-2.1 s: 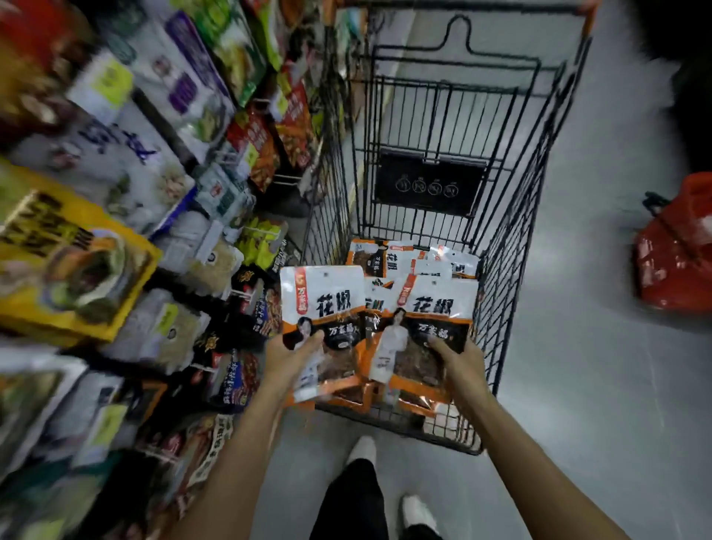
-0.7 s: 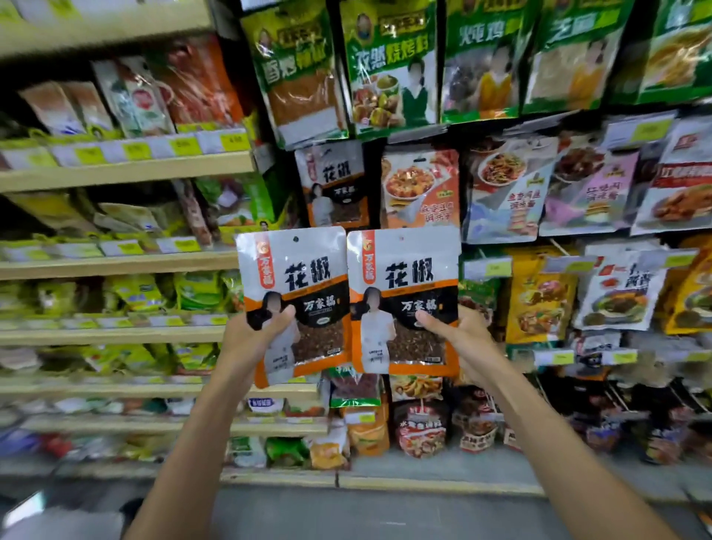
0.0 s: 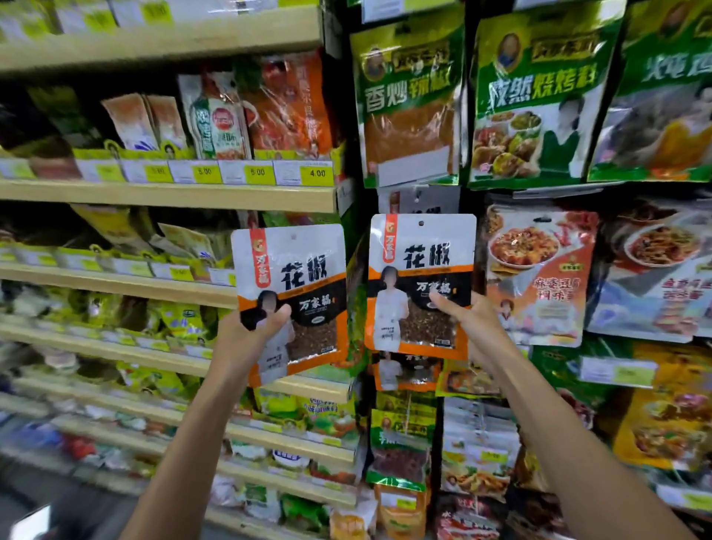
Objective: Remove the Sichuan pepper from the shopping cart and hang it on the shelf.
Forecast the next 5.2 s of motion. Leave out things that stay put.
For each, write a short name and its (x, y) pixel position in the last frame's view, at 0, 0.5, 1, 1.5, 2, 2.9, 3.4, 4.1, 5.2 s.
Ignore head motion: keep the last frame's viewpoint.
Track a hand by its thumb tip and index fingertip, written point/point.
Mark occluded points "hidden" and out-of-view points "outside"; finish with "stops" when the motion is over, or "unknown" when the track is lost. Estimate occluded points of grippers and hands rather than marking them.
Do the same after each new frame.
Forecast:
white and orange Sichuan pepper packet: (421, 285) (415, 256) (413, 251) (426, 238) (426, 238) hidden hidden hidden hidden
white and orange Sichuan pepper packet: (293, 301) (306, 270) (312, 259) (343, 273) (401, 282) (411, 258) (417, 249) (415, 234) (415, 234)
left hand: (290, 307)/(280, 312) (302, 274)/(280, 292) (307, 264)/(298, 275) (335, 277)/(300, 289) (326, 221)/(325, 211) (319, 207)/(316, 183) (321, 207)/(316, 182) (346, 236)/(349, 219) outside
right hand: (428, 291)/(432, 286) (421, 260)/(428, 258) (415, 253)/(421, 251) (438, 270)/(445, 266) (420, 272)/(419, 270) (431, 248)/(429, 250) (431, 236)/(433, 243) (453, 268)/(463, 265) outside

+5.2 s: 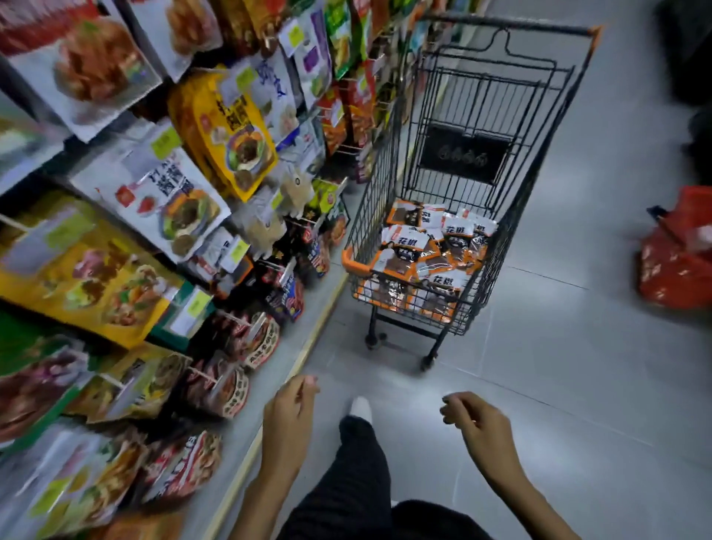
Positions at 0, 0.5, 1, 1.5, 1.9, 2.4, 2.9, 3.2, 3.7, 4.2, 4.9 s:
white and orange Sichuan pepper packet: (441, 295) (441, 295) (432, 288) (429, 300) (434, 300) (450, 262) (435, 171) (351, 100) hidden hidden hidden
white and orange Sichuan pepper packet: (400, 252) (400, 252) (399, 247) (396, 258) (405, 251) (402, 229) (340, 170) (224, 155) outside hidden hidden
left hand: (309, 381)/(319, 380) (388, 222)/(393, 229) (391, 245)/(392, 247) (398, 258)/(380, 243) (402, 248)/(391, 243) (404, 222)/(391, 224) (343, 169)/(330, 174) (227, 157)/(204, 156) unknown
right hand: (450, 402)/(440, 408) (461, 256)/(451, 259) (448, 275)/(447, 278) (434, 295)/(451, 300) (439, 296)/(443, 303) (455, 265)/(457, 267) (434, 187)/(436, 192) (347, 142)/(353, 146) outside unknown

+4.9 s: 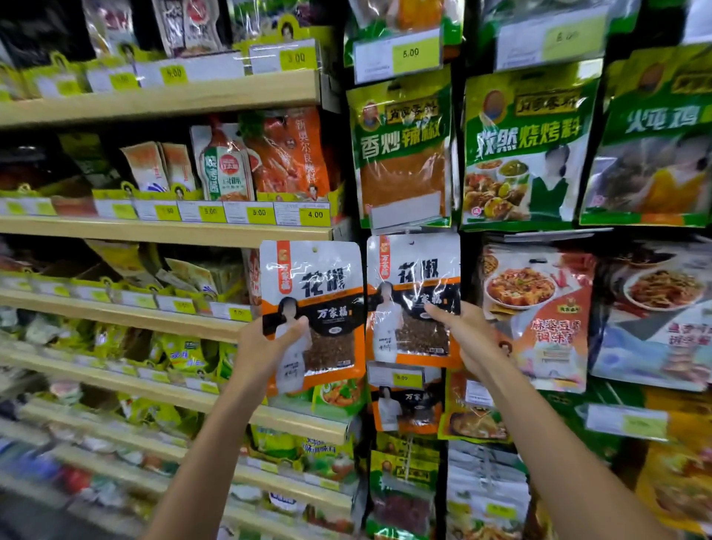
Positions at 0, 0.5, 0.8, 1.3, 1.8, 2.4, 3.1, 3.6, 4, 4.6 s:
white and orange Sichuan pepper packet: (414, 299) (396, 264) (364, 238) (364, 238) hidden hidden hidden hidden hidden hidden
white and orange Sichuan pepper packet: (313, 315) (331, 302) (348, 318) (388, 310) (399, 290) (409, 275) (426, 270) stops
left hand: (307, 317)/(302, 316) (327, 311)/(323, 313) (345, 326)/(336, 339) (332, 270)/(333, 264) (322, 240)/(319, 222) (323, 240)/(321, 222) (475, 412)/(485, 425) outside outside outside
right hand: (423, 302)/(436, 296) (423, 277)/(430, 276) (435, 322)/(438, 324) (419, 309)/(419, 305) (428, 287)/(427, 287) (429, 267)/(435, 268) (594, 514)/(576, 514) outside unknown

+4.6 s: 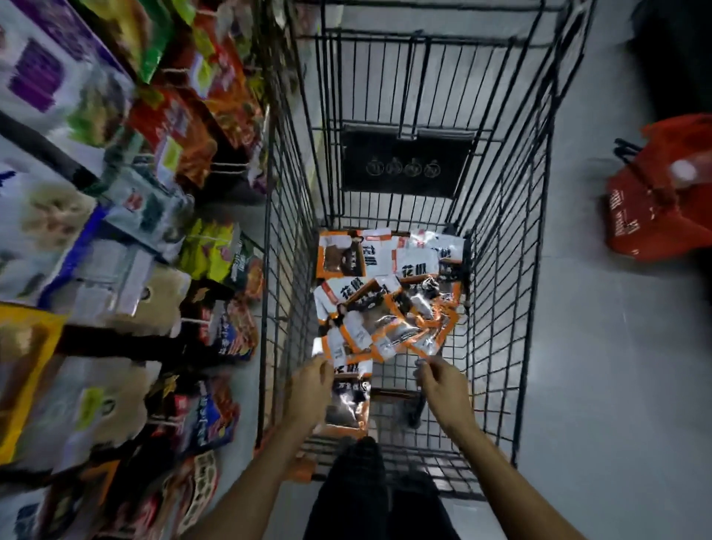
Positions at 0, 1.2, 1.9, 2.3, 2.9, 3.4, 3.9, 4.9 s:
white and orange Sichuan pepper packet: (398, 333) (408, 354) (422, 361) (418, 359) outside hidden hidden hidden
white and orange Sichuan pepper packet: (345, 387) (354, 386) (335, 391) (326, 402) hidden hidden hidden hidden
left hand: (326, 360)/(329, 369) (351, 388)/(327, 382) (327, 386)/(324, 390) (310, 395)/(306, 401) unknown
right hand: (422, 359)/(415, 367) (414, 368)/(430, 377) (425, 380)/(434, 376) (426, 380)/(431, 370) outside unknown

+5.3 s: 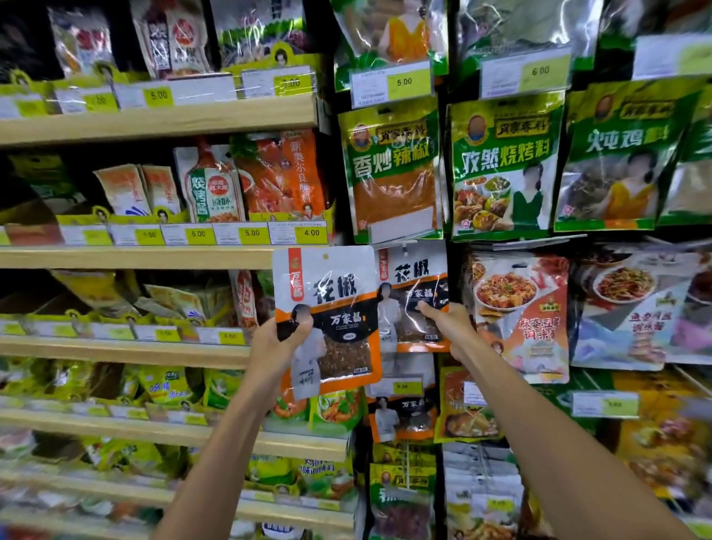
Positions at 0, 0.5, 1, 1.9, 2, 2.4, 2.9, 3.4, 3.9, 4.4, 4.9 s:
white and orange Sichuan pepper packet: (412, 296) (420, 281) (420, 281) hidden hidden hidden hidden hidden hidden hidden hidden
white and orange Sichuan pepper packet: (328, 320) (357, 332) (404, 321) (403, 298) (403, 294) (405, 289) (422, 281) stops
left hand: (311, 312)/(313, 311) (342, 325)/(343, 323) (316, 261)/(311, 241) (318, 258)/(313, 242) (318, 259)/(313, 240) (317, 264)/(313, 241) (423, 371)/(429, 370) outside outside outside outside
right hand: (417, 301)/(423, 320) (403, 324)/(405, 322) (422, 322)/(421, 321) (420, 299)/(420, 299) (418, 294)/(422, 294) (421, 294)/(448, 292) (533, 419)/(525, 421) outside outside outside outside

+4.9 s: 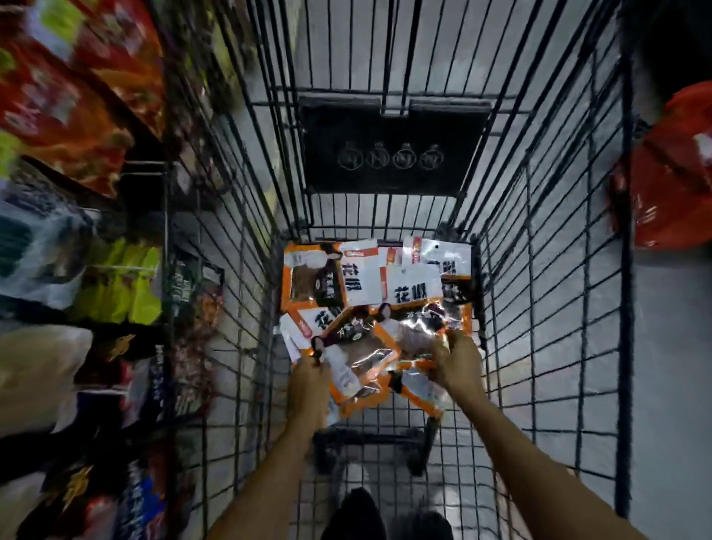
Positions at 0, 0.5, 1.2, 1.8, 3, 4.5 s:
white and orange Sichuan pepper packet: (416, 312) (412, 318) (437, 338) (451, 444) hidden hidden
white and orange Sichuan pepper packet: (347, 345) (349, 342) (336, 364) (208, 538) hidden hidden
left hand: (323, 360)/(325, 374) (337, 347)/(300, 358) (341, 374)/(329, 372) outside unknown
right hand: (431, 337)/(438, 342) (417, 327)/(432, 333) (441, 347)/(445, 346) (491, 476)/(487, 443) unknown

